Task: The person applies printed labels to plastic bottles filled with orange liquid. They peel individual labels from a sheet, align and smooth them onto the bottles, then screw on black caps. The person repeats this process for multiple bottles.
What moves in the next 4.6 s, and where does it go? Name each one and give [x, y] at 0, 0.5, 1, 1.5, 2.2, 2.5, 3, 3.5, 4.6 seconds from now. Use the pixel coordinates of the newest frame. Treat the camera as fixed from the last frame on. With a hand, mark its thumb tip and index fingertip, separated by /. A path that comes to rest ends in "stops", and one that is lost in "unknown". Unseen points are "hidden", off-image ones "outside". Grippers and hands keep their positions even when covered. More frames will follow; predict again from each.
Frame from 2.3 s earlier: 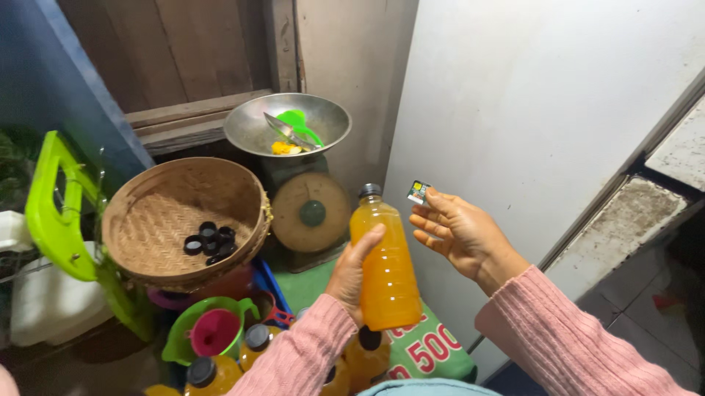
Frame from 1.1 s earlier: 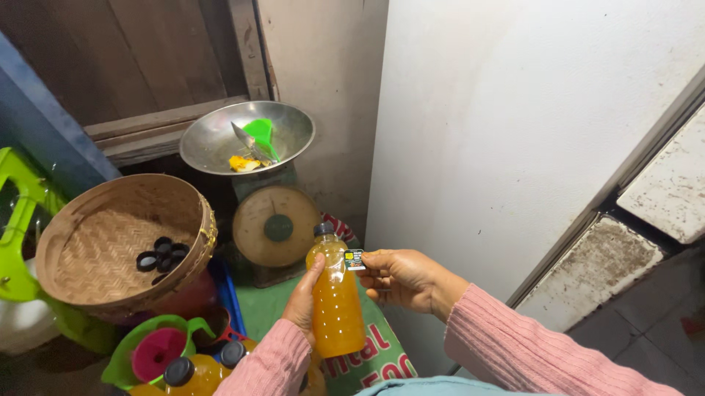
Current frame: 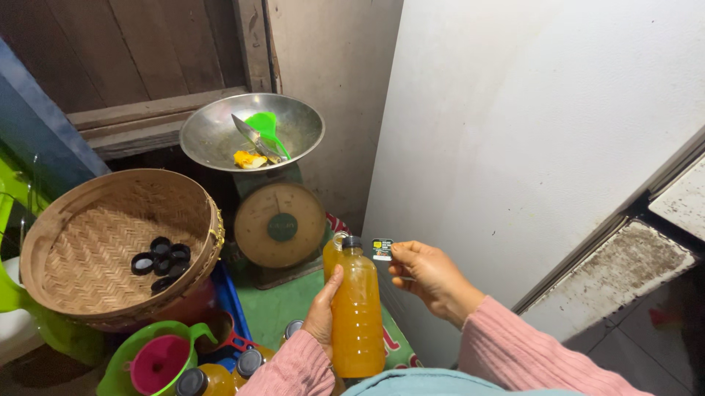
black-capped bottle of orange liquid: [356, 312] [357, 311] [358, 311] [359, 312] [380, 321] [380, 335] [365, 309] [382, 301] [389, 290]
small printed label: [382, 250] [363, 280] [363, 280] [369, 267] [363, 181] [354, 208] [392, 266] [379, 186] [394, 189]
left hand: [337, 267]/[366, 285] [337, 265]/[370, 282] [339, 264]/[372, 282] [337, 261]/[371, 280] [352, 263]/[392, 281] [352, 267]/[383, 276] [330, 257]/[376, 279] [351, 248]/[392, 269] [397, 262]/[392, 249]
right hand: [393, 248]/[389, 253] [373, 274]/[370, 283] [373, 276]/[370, 286] [378, 258]/[373, 267] [352, 223]/[369, 189] [353, 255]/[363, 217] [408, 264]/[404, 269] [385, 226]/[390, 198] [386, 199]/[392, 197]

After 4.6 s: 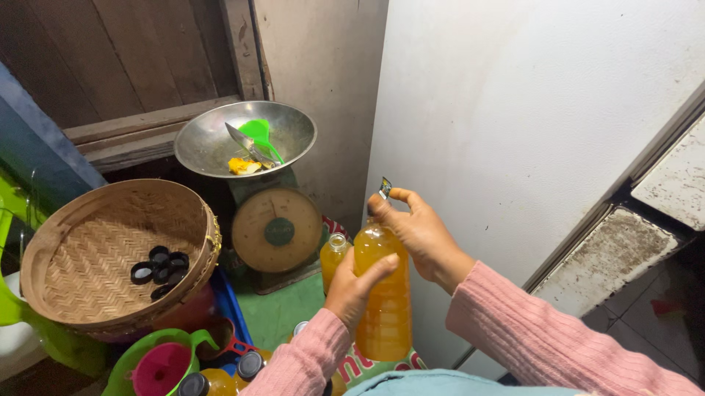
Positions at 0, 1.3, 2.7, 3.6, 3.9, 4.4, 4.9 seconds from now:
black-capped bottle of orange liquid: [383, 288] [374, 303] [362, 263] [343, 242] [344, 244] [339, 257] [332, 262]
small printed label: [384, 188] [373, 195] [381, 208] [375, 188] [372, 196] [350, 211] [336, 214]
left hand: [389, 259]/[386, 248] [365, 257]/[388, 254] [343, 226]/[371, 224] [315, 207]/[342, 204] [312, 208]/[343, 205] [302, 219]/[342, 216] [299, 228]/[332, 222]
right hand: [377, 199]/[384, 196] [379, 231]/[380, 203] [400, 195]/[386, 212] [393, 180]/[377, 195] [392, 187]/[372, 205] [371, 198]/[352, 215] [356, 200]/[338, 218]

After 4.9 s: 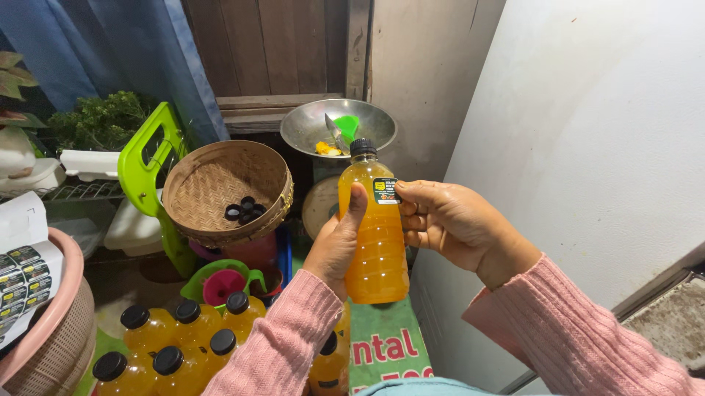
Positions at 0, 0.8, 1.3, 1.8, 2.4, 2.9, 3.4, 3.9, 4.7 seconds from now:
black-capped bottle of orange liquid: [372, 228] [364, 230] [356, 238] [347, 246] [347, 247] [349, 249] [347, 251] [347, 253] [353, 255]
small printed label: [386, 190] [375, 193] [361, 204] [353, 215] [353, 216] [353, 218] [352, 221] [353, 222] [358, 224]
left hand: [353, 188]/[383, 200] [342, 190]/[378, 204] [327, 203]/[367, 215] [321, 212]/[359, 223] [320, 214]/[358, 225] [323, 215]/[359, 224] [321, 217]/[358, 226] [321, 219]/[359, 229] [325, 221]/[366, 235]
right hand: [404, 182]/[387, 195] [393, 183]/[381, 198] [375, 197]/[370, 208] [365, 209]/[360, 216] [364, 210]/[359, 219] [359, 212]/[359, 222] [357, 214]/[361, 225] [356, 217]/[365, 225] [363, 209]/[361, 213]

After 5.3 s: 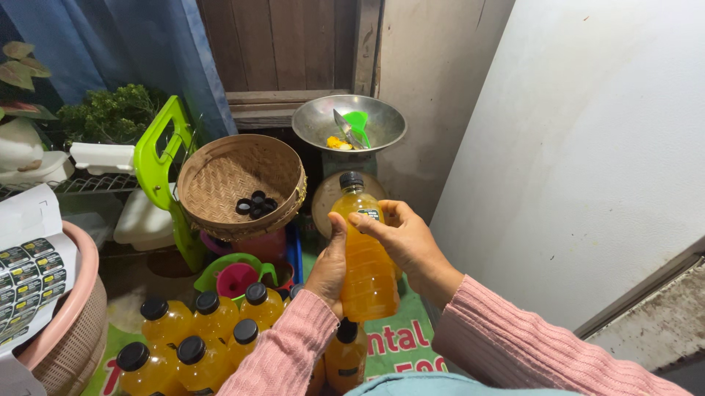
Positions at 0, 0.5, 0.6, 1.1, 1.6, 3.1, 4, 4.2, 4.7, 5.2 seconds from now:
black-capped bottle of orange liquid: [365, 252] [360, 251] [358, 251] [364, 254] [382, 260] [380, 313] [378, 315] stops
small printed label: [368, 218] [360, 220] [359, 219] [371, 226] [401, 251] [388, 322] [388, 321] [381, 321] stops
left hand: [329, 218]/[373, 225] [321, 214]/[371, 218] [320, 215]/[372, 219] [331, 218]/[382, 218] [376, 237]/[391, 223] [342, 333]/[353, 295] [340, 328]/[346, 289] [333, 326]/[344, 291] [247, 250]/[244, 232] [228, 239]/[232, 223]
right hand: [357, 216]/[370, 208] [367, 225]/[364, 206] [370, 225]/[364, 205] [393, 182]/[377, 191] [377, 195]/[381, 186] [376, 294]/[382, 276] [366, 298]/[371, 270] [356, 294]/[361, 268] [299, 222]/[298, 213] [266, 210]/[272, 213]

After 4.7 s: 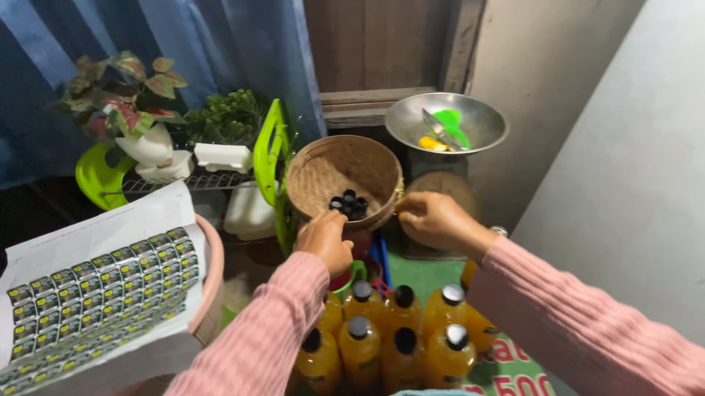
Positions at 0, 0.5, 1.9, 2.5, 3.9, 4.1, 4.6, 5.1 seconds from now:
black bottle cap: hidden hidden [352, 184] [415, 201] hidden hidden hidden hidden
black bottle cap: hidden hidden hidden hidden hidden hidden [370, 176] [483, 212]
left hand: [350, 245]/[345, 227] [324, 233]/[325, 218] [356, 185]/[352, 178] [406, 191]/[410, 192] [322, 221]/[332, 221] [322, 222]/[330, 221] [355, 174]/[361, 183] [465, 207]/[469, 211]
right hand: [402, 219]/[397, 210] [354, 205]/[358, 208] [357, 182]/[348, 173] [457, 197]/[441, 185] [359, 211]/[360, 212] [360, 211]/[362, 211] [376, 171]/[369, 165] [479, 223]/[476, 193]

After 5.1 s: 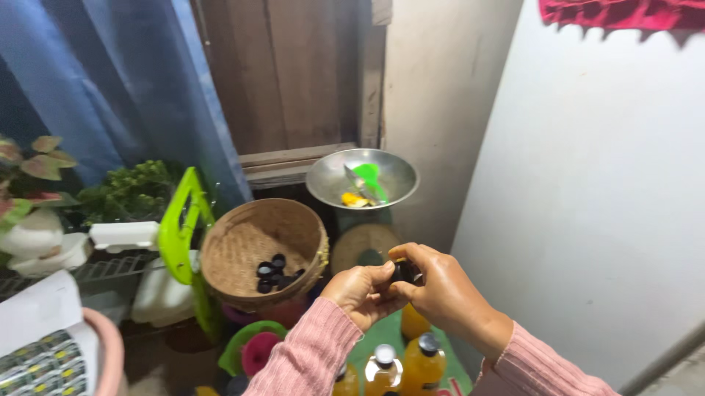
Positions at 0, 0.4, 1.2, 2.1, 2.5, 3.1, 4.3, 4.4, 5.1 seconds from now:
uncapped bottle of orange liquid: [414, 319] [422, 312] [435, 301] [432, 302] [427, 301] [440, 262] [394, 285] [382, 297] [363, 337]
black bottle cap: [403, 272] [461, 277] [463, 269] [490, 272] [493, 276] [486, 255] [442, 311] [441, 314] [439, 339]
left hand: [388, 266]/[394, 269] [438, 268]/[450, 275] [433, 281]/[424, 265] [430, 300]/[431, 276] [422, 288]/[428, 270] [447, 233]/[448, 207] [402, 263]/[402, 234] [391, 276]/[393, 248] [363, 314]/[363, 307]
right hand: [397, 286]/[393, 255] [468, 288]/[455, 265] [461, 279]/[453, 260] [483, 278]/[475, 263] [486, 282]/[471, 269] [447, 280]/[470, 242] [429, 314]/[434, 317] [426, 316]/[421, 313] [430, 361]/[435, 335]

